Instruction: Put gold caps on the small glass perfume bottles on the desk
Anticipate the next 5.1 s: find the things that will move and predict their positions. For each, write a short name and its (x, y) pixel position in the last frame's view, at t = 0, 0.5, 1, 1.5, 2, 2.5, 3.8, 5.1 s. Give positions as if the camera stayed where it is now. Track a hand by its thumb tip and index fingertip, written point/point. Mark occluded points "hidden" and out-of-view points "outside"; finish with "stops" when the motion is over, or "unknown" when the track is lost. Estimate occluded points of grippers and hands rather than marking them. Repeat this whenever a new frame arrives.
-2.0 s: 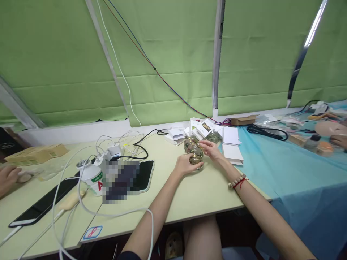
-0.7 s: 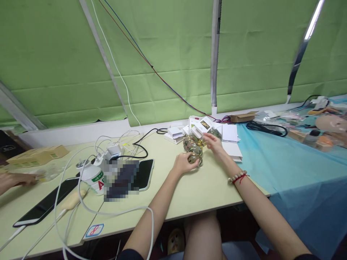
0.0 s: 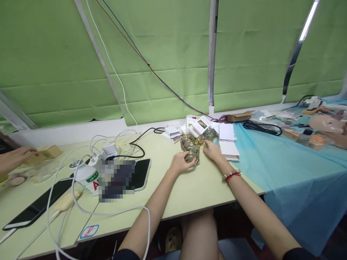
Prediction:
gold bottle cap: hidden hidden hidden hidden hidden hidden (200, 147) (188, 151)
right hand: (205, 148)/(203, 141) (208, 148)/(203, 145) (207, 148)/(205, 147) (192, 148)/(189, 147) (191, 153)/(187, 146) (191, 152)/(188, 147) (200, 147)/(196, 145) (188, 152)/(187, 150)

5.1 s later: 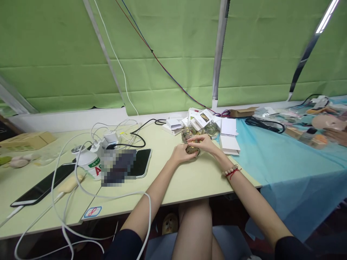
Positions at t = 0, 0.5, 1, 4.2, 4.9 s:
yellowish glass perfume bottle: (192, 149) (190, 151) (171, 145) (169, 138) (169, 138)
gold bottle cap: (189, 143) (191, 144) (169, 137) (167, 131) (167, 131)
left hand: (197, 152)/(193, 150) (196, 153)/(189, 151) (175, 143)/(168, 147) unknown
right hand: (189, 144)/(188, 142) (192, 141)/(187, 139) (199, 133)/(197, 137) (197, 135)/(193, 132) (206, 142)/(200, 140)

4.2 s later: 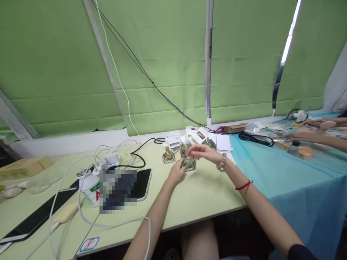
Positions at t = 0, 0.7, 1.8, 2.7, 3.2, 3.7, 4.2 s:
small metal collar ring: hidden hidden (196, 151) (191, 156) (193, 165) (195, 175) (195, 175)
right hand: (196, 152)/(192, 150) (205, 158)/(199, 157) (195, 151)/(194, 150) (191, 160)/(189, 150) (191, 160)/(189, 150) (192, 159)/(189, 151) (194, 159)/(194, 160)

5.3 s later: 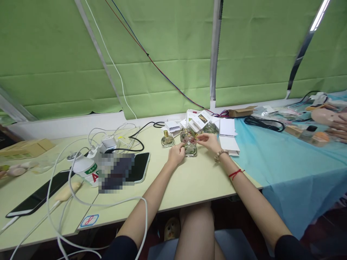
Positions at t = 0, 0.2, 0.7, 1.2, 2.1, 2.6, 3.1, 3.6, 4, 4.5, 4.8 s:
small metal collar ring: (193, 161) (193, 161) (193, 161) (193, 161) (193, 161) (193, 161) (193, 161) (193, 161) (188, 156) (182, 149) (180, 149)
left hand: (181, 148)/(187, 147) (183, 148)/(188, 146) (186, 149)/(190, 149) (190, 151)/(191, 146) (188, 152)/(190, 146) (187, 152)/(190, 146) (188, 151)/(188, 142) (228, 201)/(221, 183) (219, 173)/(206, 174) (174, 137)/(185, 153) (171, 137)/(181, 151)
right hand: (195, 142)/(195, 139) (194, 138)/(193, 135) (192, 138)/(189, 138) (191, 141)/(190, 140) (191, 144)/(189, 140) (191, 144)/(190, 136) (196, 135)/(194, 133) (207, 130)/(203, 132) (206, 131)/(204, 133) (189, 147)/(189, 148) (183, 154)/(180, 147)

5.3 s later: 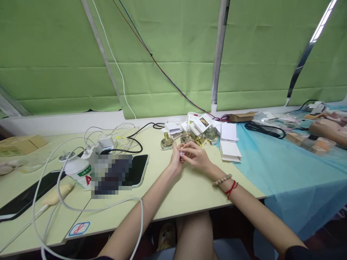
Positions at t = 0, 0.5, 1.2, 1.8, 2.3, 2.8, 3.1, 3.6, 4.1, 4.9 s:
gold bottle cap: hidden hidden hidden hidden hidden hidden hidden (208, 141) (200, 138) (198, 144)
left hand: (176, 139)/(185, 147) (182, 142)/(181, 145) (195, 151)/(194, 146) (195, 151)/(195, 146) (196, 151)/(195, 146) (196, 151)/(194, 145) (196, 151)/(193, 146) (196, 151)/(193, 146) (195, 152)/(193, 146) (198, 154)/(196, 147)
right hand: (183, 155)/(179, 152) (198, 136)/(199, 136) (195, 141)/(192, 138) (194, 148)/(192, 144) (193, 148)/(192, 140) (193, 147)/(191, 138) (206, 137)/(205, 134) (212, 145)/(205, 143) (200, 138)/(200, 134) (197, 138)/(196, 138)

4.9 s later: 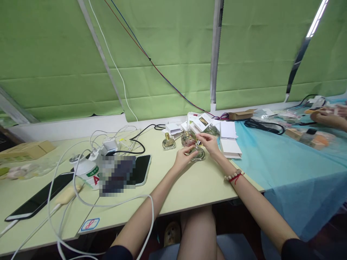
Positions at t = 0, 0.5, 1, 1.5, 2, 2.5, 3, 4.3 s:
pale green glass perfume bottle: (198, 154) (198, 155) (171, 146) stops
pink glass perfume bottle: (190, 142) (190, 142) (190, 142) (192, 146) (190, 151) (191, 153) (193, 155) (194, 155)
gold bottle cap: (198, 143) (194, 146) (172, 140) (168, 139) stops
left hand: (198, 152)/(196, 146) (199, 153)/(199, 147) (176, 146)/(172, 141) (185, 147)/(182, 140) (195, 155)/(190, 151) (196, 155)/(191, 151) (198, 159)/(194, 153) (199, 160)/(197, 152)
right hand: (196, 136)/(195, 137) (191, 145)/(191, 145) (211, 133)/(207, 134) (194, 149)/(192, 142) (208, 143)/(206, 137) (209, 144)/(206, 141) (205, 140)/(203, 140) (194, 151)/(189, 140)

